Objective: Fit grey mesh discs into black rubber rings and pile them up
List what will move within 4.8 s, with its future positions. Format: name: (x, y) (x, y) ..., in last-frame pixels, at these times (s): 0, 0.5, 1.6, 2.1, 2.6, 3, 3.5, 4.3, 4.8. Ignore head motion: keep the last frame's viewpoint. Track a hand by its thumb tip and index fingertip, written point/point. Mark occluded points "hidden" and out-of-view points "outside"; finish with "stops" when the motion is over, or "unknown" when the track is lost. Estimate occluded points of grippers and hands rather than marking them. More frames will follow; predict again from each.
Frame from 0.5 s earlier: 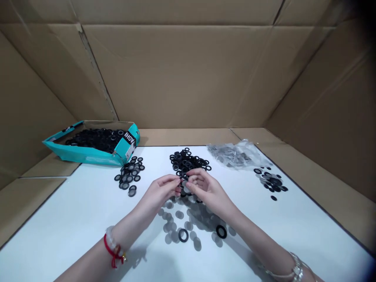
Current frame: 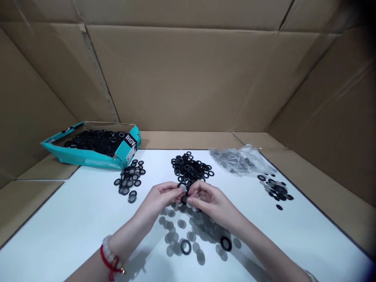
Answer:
black rubber ring: (183, 189) (187, 191) (186, 191) (186, 190) (186, 192) (185, 194) (188, 201) (190, 201) (187, 204)
grey mesh disc: (183, 190) (187, 193) hidden hidden hidden (184, 195) (188, 201) (190, 201) hidden
left hand: (187, 190)/(186, 192) (189, 190)/(187, 196) (189, 193)/(188, 190) (187, 193)/(186, 194) (190, 195)/(186, 197) (187, 194)/(187, 201) (189, 200)/(188, 207) (190, 202)/(185, 209) (190, 207)/(190, 209)
right hand: (187, 197)/(190, 196) (190, 189)/(193, 199) (190, 194)/(191, 200) (190, 196)/(193, 202) (187, 197)/(193, 205) (191, 203)/(179, 190) (188, 209)/(185, 199) (188, 206)/(185, 199) (191, 206)/(182, 203)

